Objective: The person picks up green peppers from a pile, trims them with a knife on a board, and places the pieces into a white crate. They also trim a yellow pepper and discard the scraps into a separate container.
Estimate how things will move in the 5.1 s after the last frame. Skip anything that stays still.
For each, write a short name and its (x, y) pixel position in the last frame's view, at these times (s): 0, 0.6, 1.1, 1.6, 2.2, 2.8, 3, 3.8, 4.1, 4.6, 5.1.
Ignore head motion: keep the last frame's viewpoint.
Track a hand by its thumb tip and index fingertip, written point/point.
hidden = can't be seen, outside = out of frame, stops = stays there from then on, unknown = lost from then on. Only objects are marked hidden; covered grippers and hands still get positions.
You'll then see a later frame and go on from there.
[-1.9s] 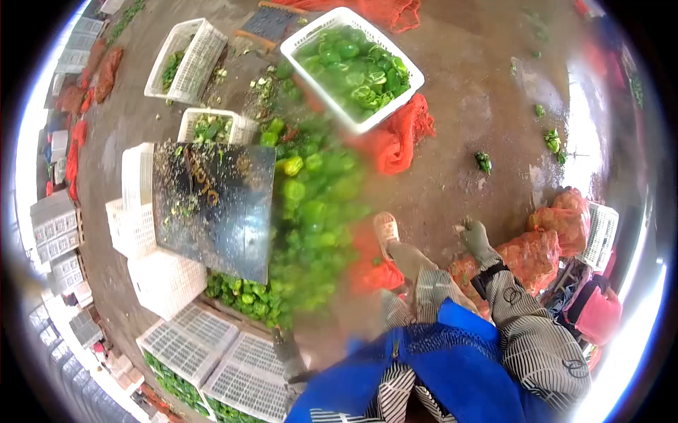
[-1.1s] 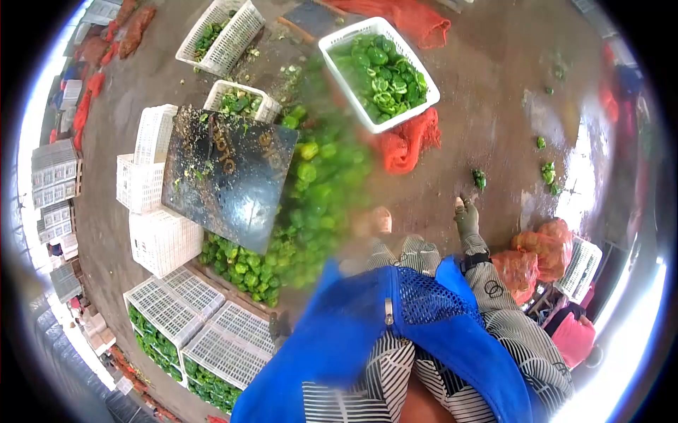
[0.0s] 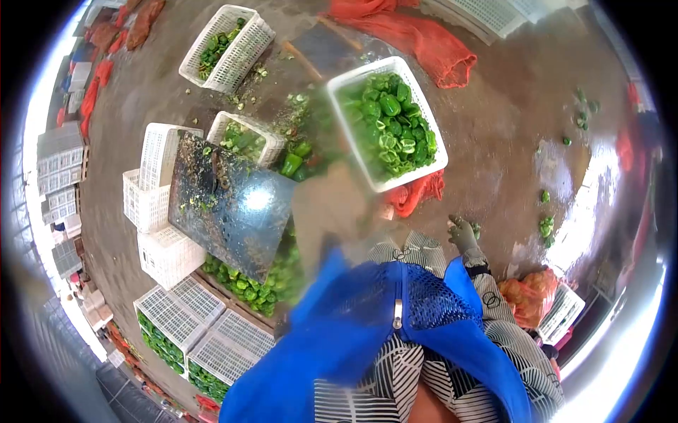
left hand: (340, 257)/(334, 250) (258, 249)/(255, 249) (211, 219)/(211, 223) (255, 200)/(270, 216) (208, 130)/(210, 144) (249, 134)/(255, 136) (250, 136)/(256, 136) (288, 150)/(287, 151) (319, 129)/(319, 135) (311, 158)/(315, 164) (296, 136)/(296, 142)
right hand: (447, 222)/(448, 215) (410, 146)/(410, 143) (263, 35)/(267, 32) (192, 66)/(195, 66) (173, 102)/(176, 106) (227, 132)/(229, 129) (239, 130)/(242, 126) (240, 131)/(240, 135) (243, 132)/(243, 131) (242, 135)/(242, 135) (242, 129)/(240, 131)

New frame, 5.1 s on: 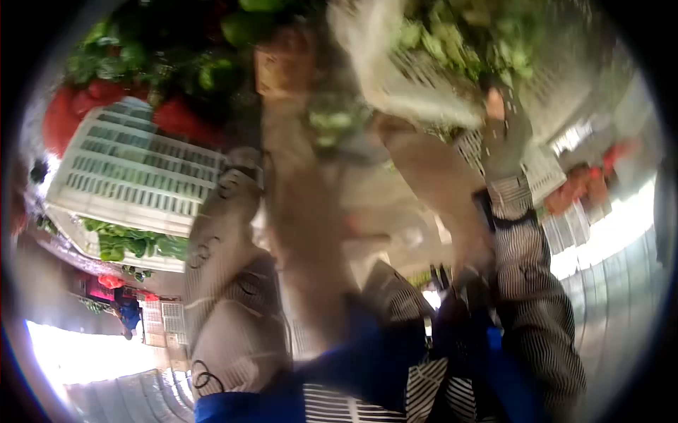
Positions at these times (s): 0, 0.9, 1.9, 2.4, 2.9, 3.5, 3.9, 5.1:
small white crate of pepper scraps: (466, 58) (572, 140) stops
round green pepper: hidden (321, 129) (502, 83) (615, 185) hidden hidden hidden (609, 94)
left hand: (307, 49)/(302, 29) (494, 169)/(557, 114) (507, 381)/(543, 401) unknown
right hand: (491, 101)/(497, 87) (518, 188)/(489, 114) (516, 383)/(547, 400) (521, 394)/(534, 389) (562, 269)/(599, 268) unknown

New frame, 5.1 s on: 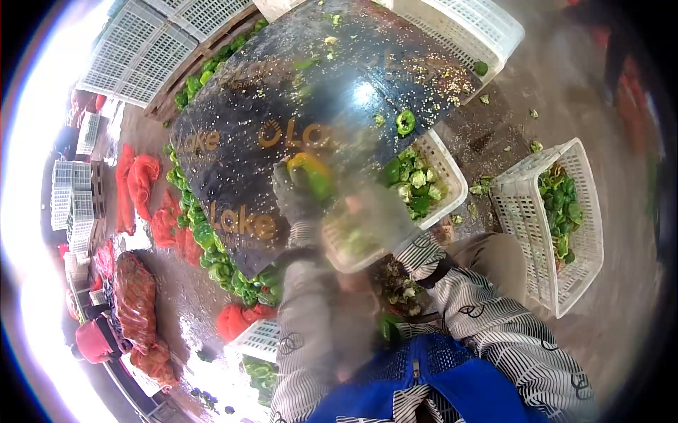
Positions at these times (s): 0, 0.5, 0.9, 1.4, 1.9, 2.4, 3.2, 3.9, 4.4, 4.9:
knife with a brown handle: (344, 180) (336, 181) (342, 153) (349, 123) hidden hidden hidden hidden hidden hidden
yellow-green pepper: (310, 174) (308, 171) (318, 165) (311, 173) (300, 169) (271, 183) (413, 293) (365, 246) (364, 272) (371, 298)
left hand: (296, 165)/(287, 161) (293, 162)/(284, 158) (305, 159)/(287, 159) (311, 166)/(289, 164) (310, 164)/(285, 153) (242, 189)/(244, 161) (441, 334)/(403, 248) (397, 276)/(391, 253) (408, 295)/(333, 214) (396, 327)/(372, 231)
right hand: (358, 201)/(356, 173) (344, 199)/(346, 183) (400, 240)/(394, 222) (389, 125)/(387, 116) (331, 185)/(301, 135) (323, 155)/(329, 128) (398, 254)/(384, 230) (370, 265)/(369, 212) (375, 267)/(370, 235) (378, 307)/(353, 271)

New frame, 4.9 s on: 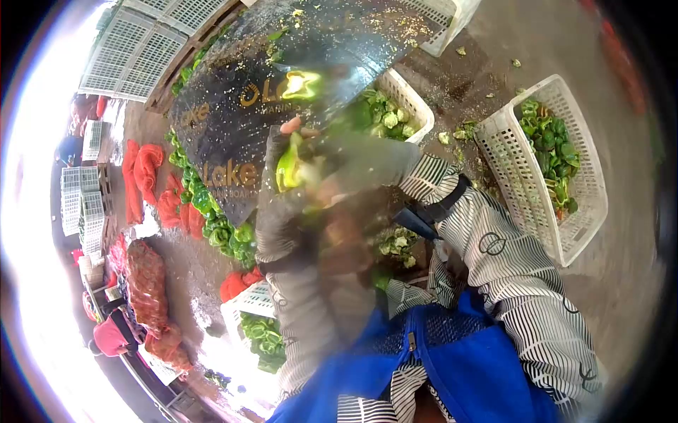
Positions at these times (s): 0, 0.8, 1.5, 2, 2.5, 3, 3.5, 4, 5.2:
yellow-green pepper: (291, 166) hidden hidden (294, 153) (304, 130) (280, 129) (292, 144) (292, 147) (319, 147)
left hand: (309, 185)/(295, 116) (313, 149)/(302, 113) unknown
right hand: (315, 195)/(294, 167) (329, 187)/(311, 154) unknown

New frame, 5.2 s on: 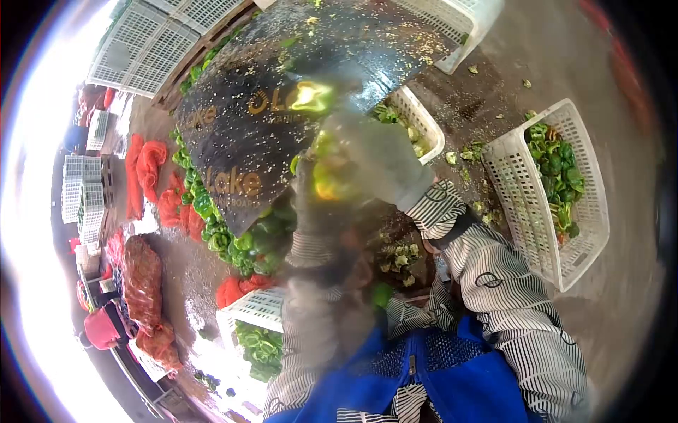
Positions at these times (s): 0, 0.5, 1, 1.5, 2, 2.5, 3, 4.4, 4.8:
yellow-green pepper: (328, 169) (341, 187) (296, 172) (302, 171) (568, 157) hidden hidden hidden hidden
yellow-orange pepper half: (310, 97) (310, 97) (310, 97) (310, 97) (310, 97) (313, 95) (335, 100) (313, 128) (326, 109)
left hand: (301, 155)/(327, 141) (326, 167)/(337, 155) (267, 159)/(288, 128) (321, 158)/(302, 134) (358, 157)/(342, 132) (311, 96)/(291, 88) (325, 104)/(317, 89) (319, 136)/(310, 125) (345, 133)/(334, 111)
right hand: (331, 150)/(333, 125) (342, 158)/(321, 133) (359, 115)/(349, 97) (329, 142)/(333, 141) (577, 178)/(584, 165) (430, 105)/(417, 75) (362, 116)/(361, 96) (333, 135)/(314, 109) (332, 117)/(323, 89)

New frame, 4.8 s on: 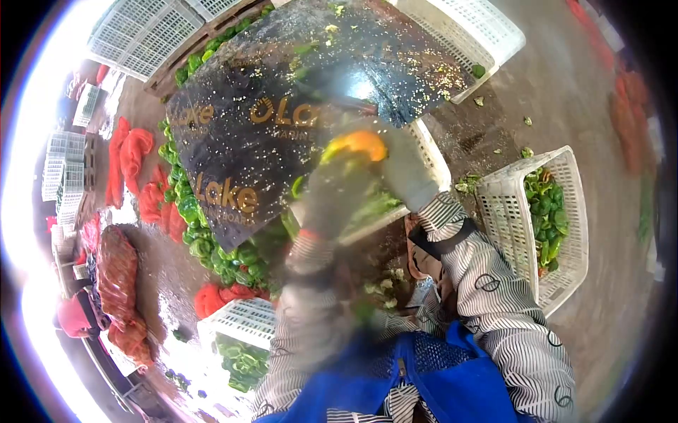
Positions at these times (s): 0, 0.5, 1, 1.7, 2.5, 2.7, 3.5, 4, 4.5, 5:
knife with a brown handle: (344, 103) (344, 103) (344, 103) (344, 103) (354, 137) (371, 182) (326, 191) (315, 196) (327, 189) (306, 152)
yellow-orange pepper half: (355, 149) (475, 120) (609, 247) hidden hidden hidden (540, 239) stops
long green pepper: hidden hidden hidden hidden (293, 261) (261, 279) (280, 172) (281, 173) (287, 169) (268, 125)
left hand: (367, 175)/(359, 148) (393, 197)/(379, 163) (309, 211)/(304, 192) (279, 231)/(270, 224) (281, 258)/(271, 256) (252, 281)/(239, 276) (293, 184)/(249, 154) (284, 191)/(259, 166) (294, 168)/(268, 143) (255, 101)/(241, 97)
right hand: (358, 157)/(354, 125) (472, 134)/(469, 124) (606, 243)/(603, 237) (432, 127)/(429, 114) (352, 156)/(361, 151) (368, 205)/(378, 197) (324, 201)/(332, 183) (321, 223)/(323, 197) (335, 202)/(344, 183) (314, 163)/(321, 151)

